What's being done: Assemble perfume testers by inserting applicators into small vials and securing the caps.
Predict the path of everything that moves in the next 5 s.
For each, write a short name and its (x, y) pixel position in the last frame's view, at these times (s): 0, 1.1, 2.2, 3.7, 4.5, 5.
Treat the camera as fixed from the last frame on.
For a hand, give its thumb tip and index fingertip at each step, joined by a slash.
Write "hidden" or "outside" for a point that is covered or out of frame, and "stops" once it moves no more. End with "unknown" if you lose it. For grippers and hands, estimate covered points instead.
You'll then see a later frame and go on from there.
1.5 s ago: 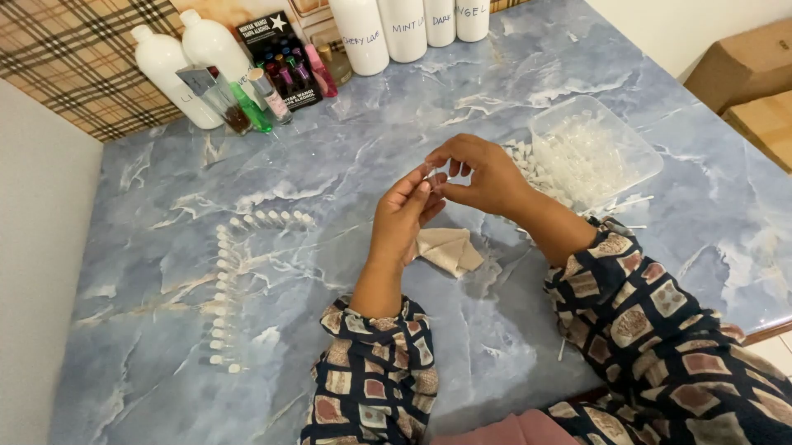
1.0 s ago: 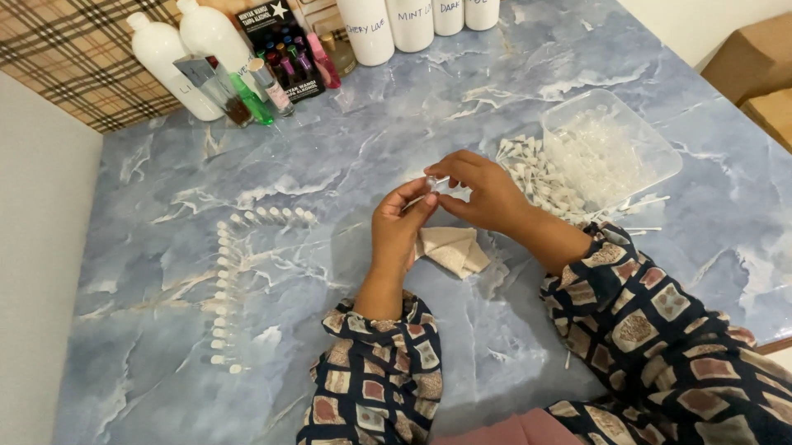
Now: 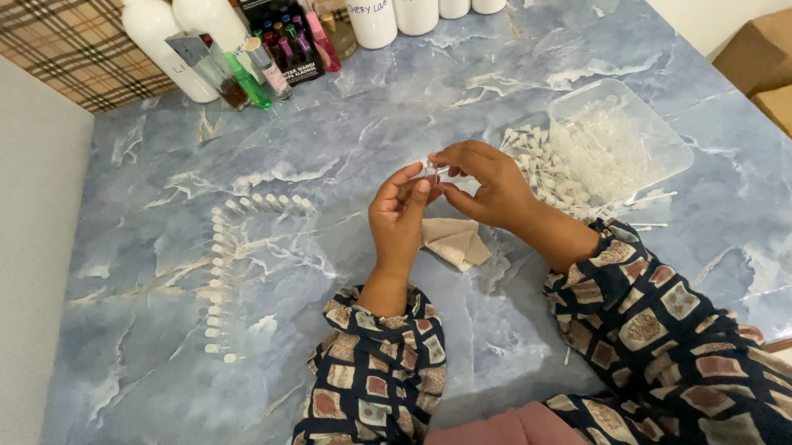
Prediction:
left hand: (426, 182)/(419, 164) (432, 188)/(412, 168) (431, 186)/(418, 165) (424, 185)/(420, 157) (438, 194)/(416, 158) (424, 184)/(415, 164)
right hand: (439, 181)/(431, 160) (437, 184)/(433, 166) (440, 168)/(438, 160) (428, 196)/(428, 169) (437, 187)/(425, 170) (431, 186)/(430, 173)

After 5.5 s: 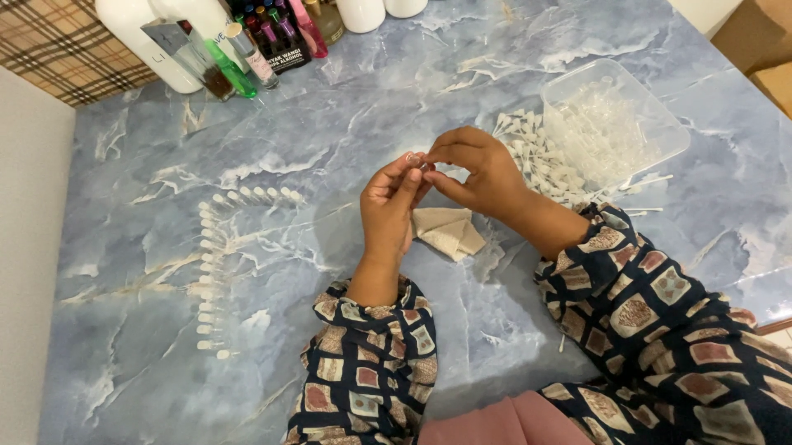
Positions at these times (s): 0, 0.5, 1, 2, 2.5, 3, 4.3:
small clear vial: (420, 162) (420, 162) (419, 162) (410, 162) (403, 158) (399, 158) hidden
cream wiping cloth: (448, 231) (448, 231) (448, 231) (448, 231) (447, 237) (453, 203) (434, 187)
left hand: (417, 170)/(412, 153) (421, 172)/(415, 156) (422, 173)/(404, 151) (418, 171)/(405, 151) (412, 169)/(400, 149) (404, 167)/(393, 148) (423, 171)/(411, 154)
right hand: (423, 170)/(425, 157) (429, 165)/(429, 160) (431, 163)/(428, 152) (439, 166)/(435, 156) (421, 230)/(423, 222) (446, 186)/(437, 165) (424, 161)/(429, 160)

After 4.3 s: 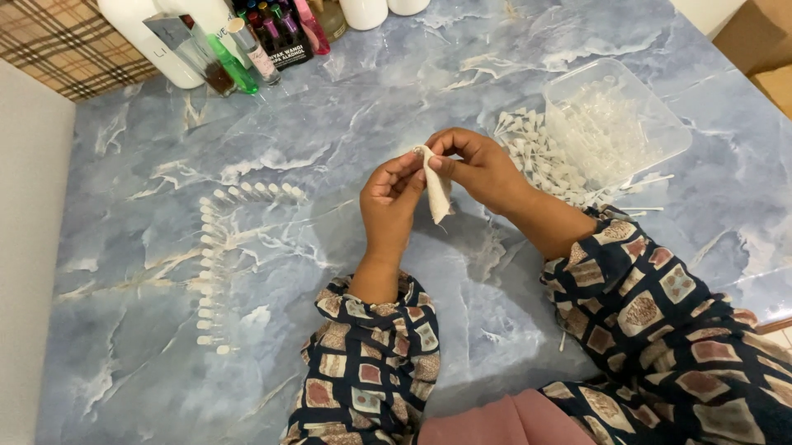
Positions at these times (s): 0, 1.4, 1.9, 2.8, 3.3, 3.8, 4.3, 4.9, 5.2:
cream wiping cloth: (436, 185) (434, 184) (435, 182) (441, 183) (443, 186) (442, 185) (447, 184) (447, 185) (429, 159)
left hand: (424, 170)/(412, 152) (421, 169)/(410, 150) (412, 164)/(410, 149) (416, 165)/(411, 156) (409, 164)/(407, 162) (405, 163)/(403, 162) (414, 162)/(410, 164) (413, 163)/(414, 159) (408, 162)/(412, 165)
right hand: (426, 160)/(430, 159) (426, 163)/(432, 158) (426, 160)/(421, 142) (423, 164)/(420, 152) (421, 168)/(416, 155) (424, 165)/(418, 153) (428, 164)/(425, 149) (422, 168)/(417, 156) (428, 169)/(421, 165)

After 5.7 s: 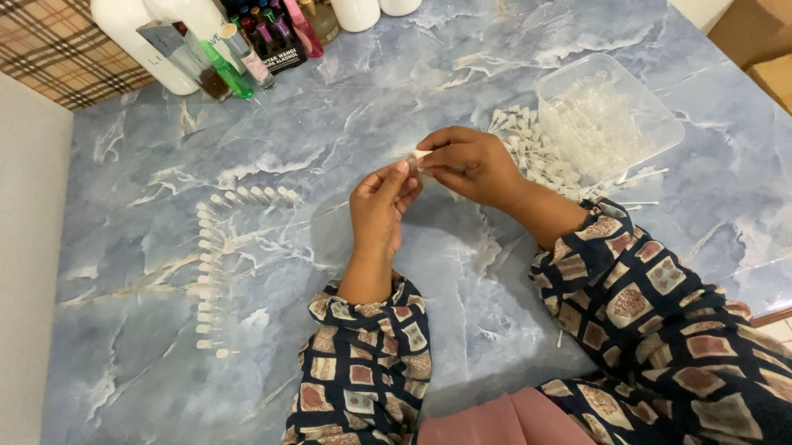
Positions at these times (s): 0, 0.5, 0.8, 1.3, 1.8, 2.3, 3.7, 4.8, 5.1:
small clear vial: hidden hidden (422, 159) hidden hidden hidden (403, 164) (409, 171) (406, 174)
cream wiping cloth: (424, 159) (450, 184) (448, 183) (443, 189) (442, 191) (441, 190) (456, 221) (437, 221) (437, 221)
left hand: (404, 163)/(407, 168) (417, 167)/(409, 154) (426, 173)/(416, 158) (403, 162)/(398, 151) (424, 173)/(417, 163) (410, 169)/(406, 152) (411, 172)/(400, 150) (418, 181)/(411, 161) (412, 179)/(407, 160)
right hand: (425, 167)/(419, 164) (425, 165)/(421, 155) (427, 163)/(423, 151) (413, 175)/(412, 165) (423, 158)/(421, 152) (414, 170)/(416, 158) (438, 195)/(435, 188) (439, 175)/(442, 168) (444, 157)/(450, 158)

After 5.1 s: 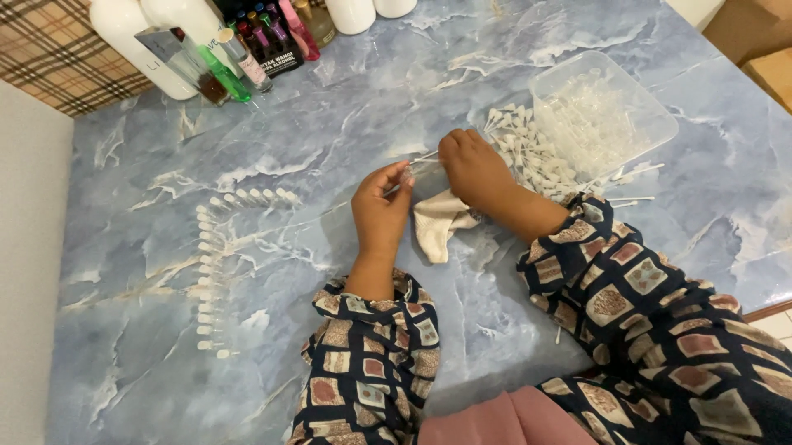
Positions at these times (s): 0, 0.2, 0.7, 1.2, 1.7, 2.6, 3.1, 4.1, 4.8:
left hand: (411, 181)/(405, 162) (397, 180)/(393, 161) (409, 180)/(408, 159) (410, 181)/(405, 157) (408, 180)/(405, 157) (410, 178)/(403, 157) (408, 180)/(402, 158) (418, 187)/(413, 170) (422, 198)/(414, 175)
right hand: (443, 158)/(449, 159) (436, 153)/(446, 158) (429, 166)/(430, 172) (423, 169)/(419, 153) (423, 175)/(416, 146) (423, 169)/(414, 141) (425, 174)/(417, 141) (430, 187)/(420, 171) (428, 192)/(421, 178)

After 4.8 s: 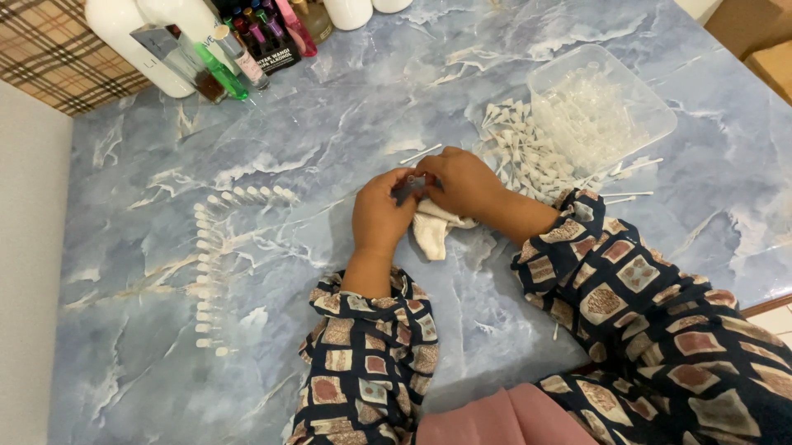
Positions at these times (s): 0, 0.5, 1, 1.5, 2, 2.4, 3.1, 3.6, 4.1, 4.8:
white applicator stick: hidden hidden hidden (489, 135) (458, 122) (404, 132) (421, 136) (402, 156) (386, 158) (383, 156)
left hand: (422, 195)/(414, 172) (413, 147)/(409, 128) (478, 160)/(481, 153) (487, 137)/(486, 131) (457, 125)/(454, 118) (385, 144)/(379, 136) (376, 158)/(363, 160) (380, 155)/(364, 158) stops
right hand: (428, 189)/(421, 176) (460, 112)/(457, 103) (499, 145)/(496, 140) (496, 137)/(494, 131) (461, 135)/(451, 113) (423, 130)/(417, 121) (439, 133)/(448, 135) (424, 150)/(431, 158) (418, 154)/(425, 161) (418, 154)/(421, 161)

